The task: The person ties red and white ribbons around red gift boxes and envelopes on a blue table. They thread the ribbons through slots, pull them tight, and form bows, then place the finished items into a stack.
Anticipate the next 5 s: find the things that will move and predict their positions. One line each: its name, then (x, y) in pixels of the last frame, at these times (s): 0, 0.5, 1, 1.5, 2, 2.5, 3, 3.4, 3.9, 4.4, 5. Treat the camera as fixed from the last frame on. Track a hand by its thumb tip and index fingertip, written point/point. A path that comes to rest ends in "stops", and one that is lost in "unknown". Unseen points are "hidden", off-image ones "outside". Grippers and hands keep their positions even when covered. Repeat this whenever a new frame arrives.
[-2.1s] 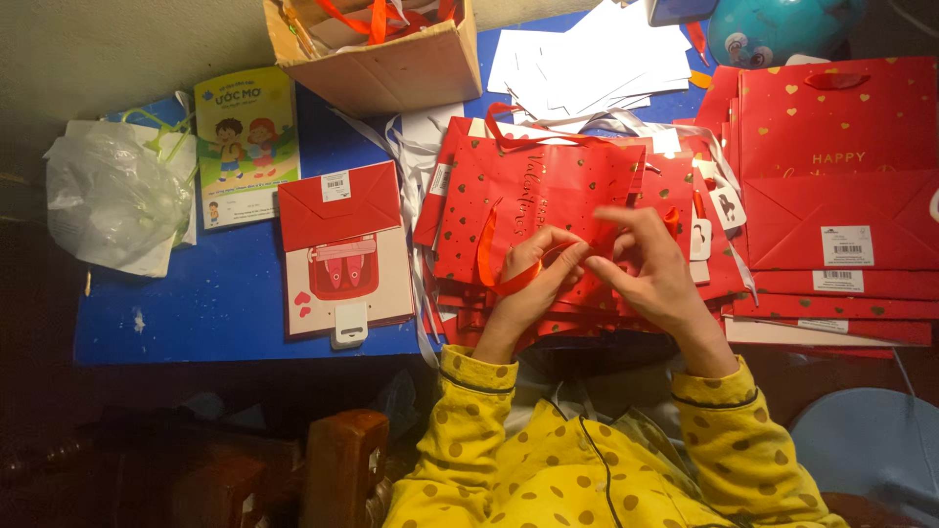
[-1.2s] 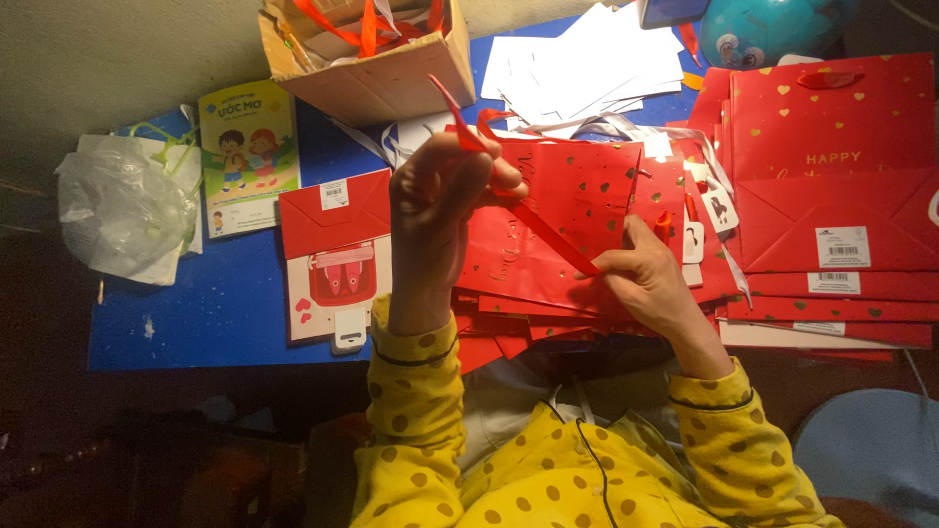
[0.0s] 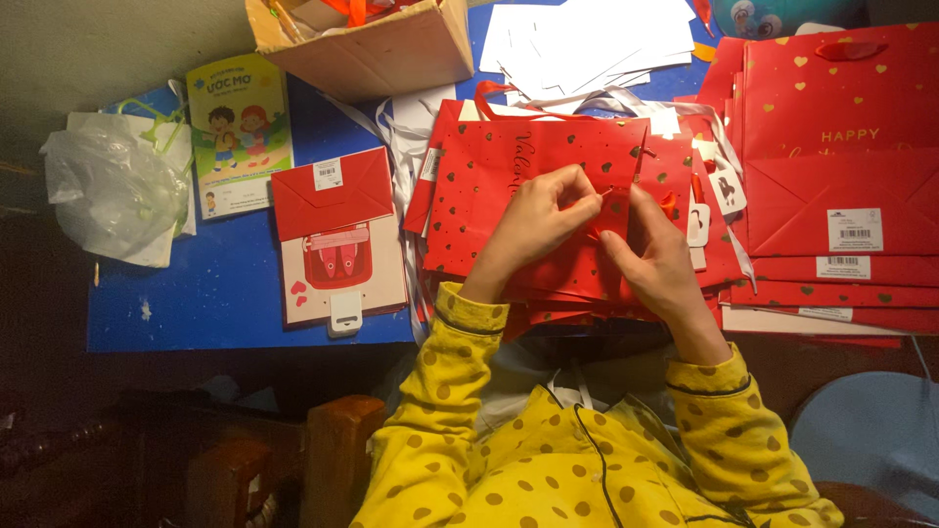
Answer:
red Valentine gift bag with gold hearts: (534, 202) (551, 184) (561, 188) (546, 182) (551, 191) stops
red satin ribbon: (599, 213) (612, 210) (629, 214) (598, 219) (591, 232) (594, 234) (594, 234) (594, 229) (595, 224) (615, 176) (619, 173)
left hand: (597, 198)/(589, 203) (625, 167)/(613, 182) (640, 166)/(626, 183) (619, 165)/(618, 180) (610, 163)/(614, 179) (613, 162)/(617, 178) (606, 156)/(607, 161) (605, 160)/(608, 160) stops
right hand: (603, 237)/(617, 182) (629, 220)/(635, 170) (678, 178)/(664, 158) (651, 155)/(645, 150) (673, 146)/(670, 142) (682, 143)/(677, 140) (660, 163)/(654, 139) (673, 146)/(670, 145) (656, 154)/(654, 141) (665, 144)/(671, 134) (673, 142)/(686, 132)

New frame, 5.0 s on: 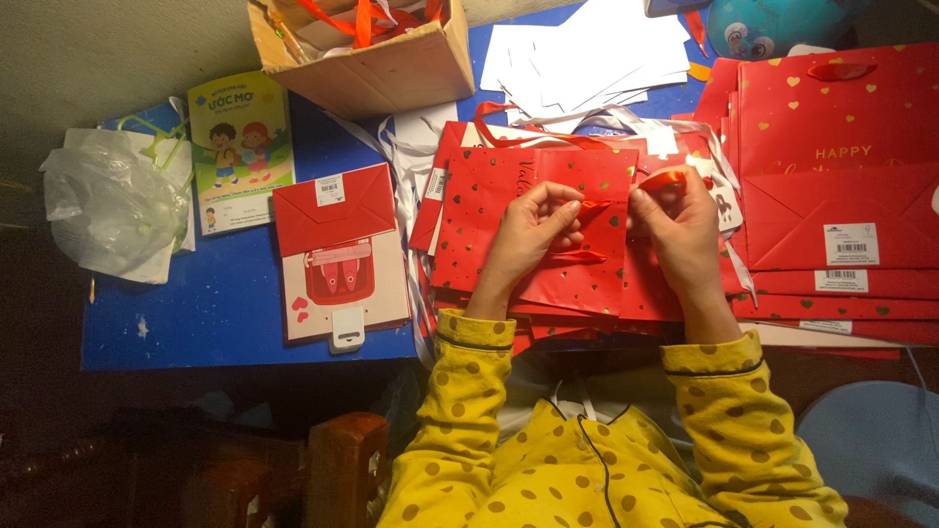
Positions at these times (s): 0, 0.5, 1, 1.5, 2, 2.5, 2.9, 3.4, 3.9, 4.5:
left hand: (574, 205)/(579, 201) (576, 205)/(583, 198) (575, 207)/(582, 201) (574, 208)/(582, 201) (572, 205)/(578, 198) (566, 201)/(577, 196) (565, 200)/(577, 197) (586, 219)/(594, 222) (588, 210)/(599, 219) (586, 216)/(602, 209)
right hand: (633, 191)/(645, 182) (622, 204)/(631, 187) (637, 227)/(615, 207) (614, 215)/(613, 203) (613, 208)/(611, 197) (614, 205)/(615, 196) (626, 198)/(624, 184) (619, 206)/(621, 189) (616, 203)/(624, 176) (633, 192)/(634, 192)

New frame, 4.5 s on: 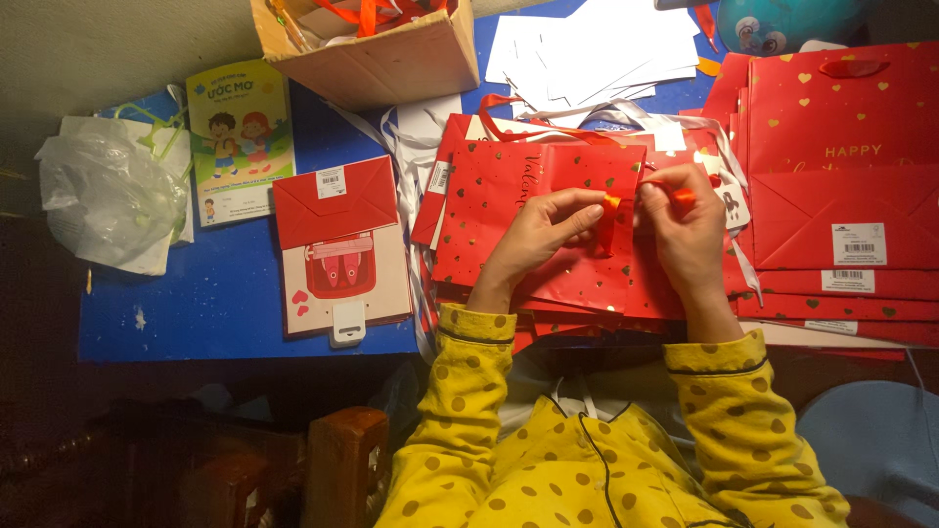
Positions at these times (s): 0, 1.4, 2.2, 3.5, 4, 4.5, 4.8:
red Valentine gift bag with gold hearts: (537, 221) (550, 238) (507, 283) (505, 267) (513, 266) stops
red satin ribbon: (612, 207) (601, 210) (577, 280) hidden hidden hidden hidden
red satin ribbon: (516, 136) (516, 136) (516, 136) (504, 140) (498, 143) (556, 266) (582, 247)
left hand: (596, 210)/(612, 204) (598, 243)/(579, 248) (560, 321)/(542, 316) (589, 269)/(580, 223) (591, 267)/(580, 226) (537, 227)/(553, 209) (604, 266)/(609, 252)
right hand: (644, 187)/(645, 187) (581, 256)/(600, 237) (617, 254)/(581, 235) (533, 128)/(531, 116) (528, 160)/(515, 149) (593, 275)/(592, 271) (616, 244)/(611, 221)

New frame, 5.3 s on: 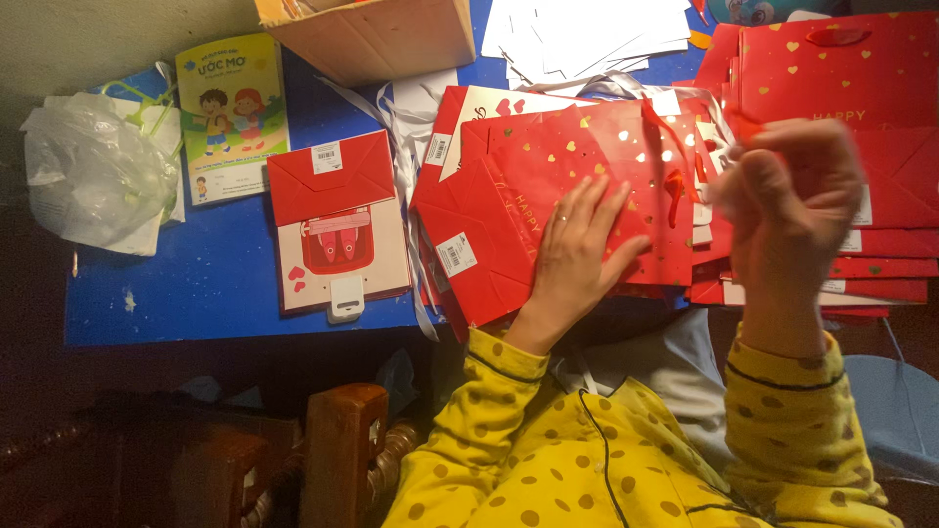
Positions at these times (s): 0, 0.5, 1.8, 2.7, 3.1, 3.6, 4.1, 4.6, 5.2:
red Valentine gift bag with gold hearts: (521, 227) (502, 220) (500, 198) (499, 198) (499, 197) (501, 197) stops
red satin ribbon: (742, 129) (613, 144) (608, 134) (608, 132) (606, 130) (612, 132) (614, 132) (631, 137) (640, 130)
left hand: (642, 241)/(622, 190) (605, 249)/(579, 213) (566, 200)/(568, 176) (564, 200)/(569, 175) (565, 200)/(568, 176) (563, 202)/(570, 178) (568, 208)/(575, 178) (568, 202)/(563, 165) (574, 201)/(577, 185)
right hand: (750, 160)/(760, 154) (638, 181)/(636, 168) (585, 207)/(594, 203) (578, 209)/(591, 204) (579, 202)/(588, 200) (575, 202)/(584, 200) (582, 201)/(589, 200) (588, 198)/(592, 202) (599, 204)/(606, 203)

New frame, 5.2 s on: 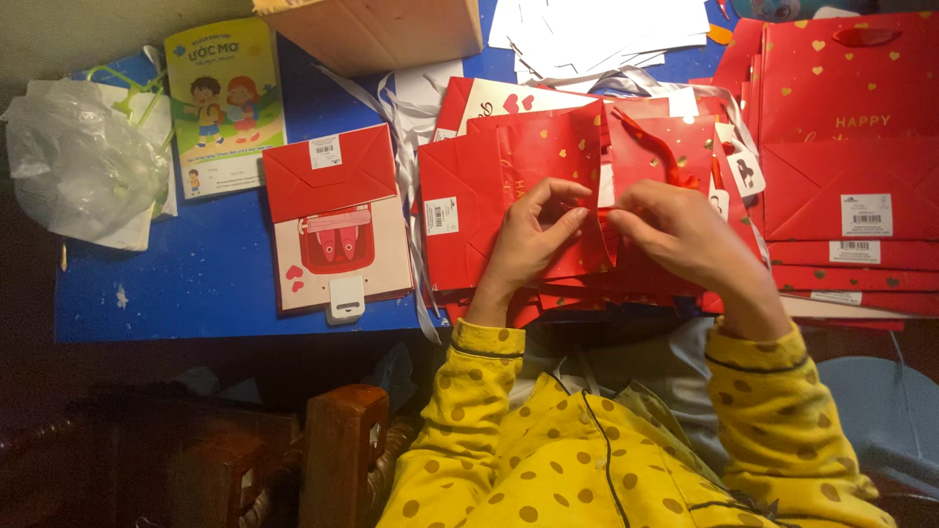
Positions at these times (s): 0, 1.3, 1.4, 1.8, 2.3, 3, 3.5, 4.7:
red satin ribbon: (659, 150) (649, 128) (650, 122) (664, 128) (665, 128) (681, 147) (692, 175) (571, 210)
left hand: (584, 212)/(587, 196) (570, 210)/(574, 186) (567, 205)/(570, 179) (578, 219)/(578, 179) (582, 215)/(578, 210) (583, 221)/(584, 215) (585, 225)/(584, 205) (579, 214)/(580, 215)
right hand: (610, 218)/(617, 215) (607, 220)/(602, 211) (606, 216)/(600, 205) (608, 217)/(606, 213) (604, 219)/(608, 216) (608, 226)/(610, 224) stops

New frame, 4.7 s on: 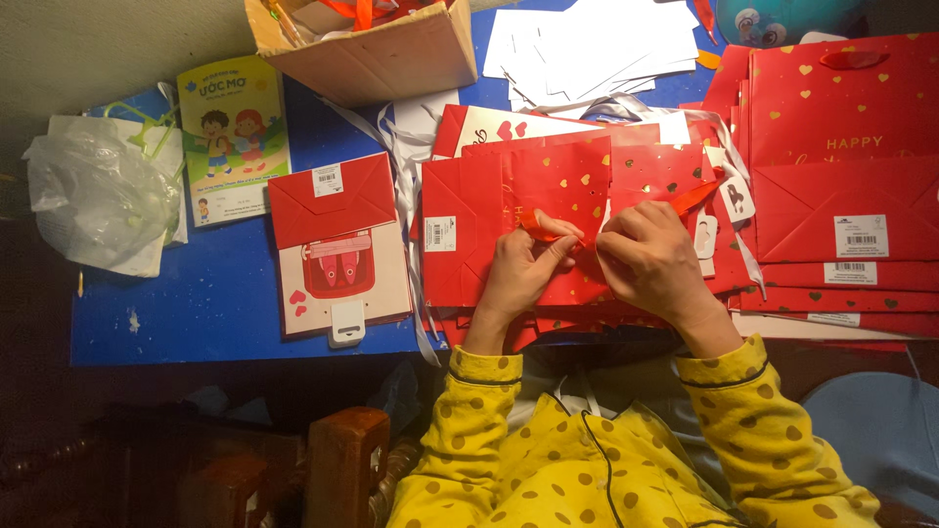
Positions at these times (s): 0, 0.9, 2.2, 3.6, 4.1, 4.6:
red satin ribbon: (565, 235) (558, 237) (540, 231) (531, 228) (538, 223) (533, 218)

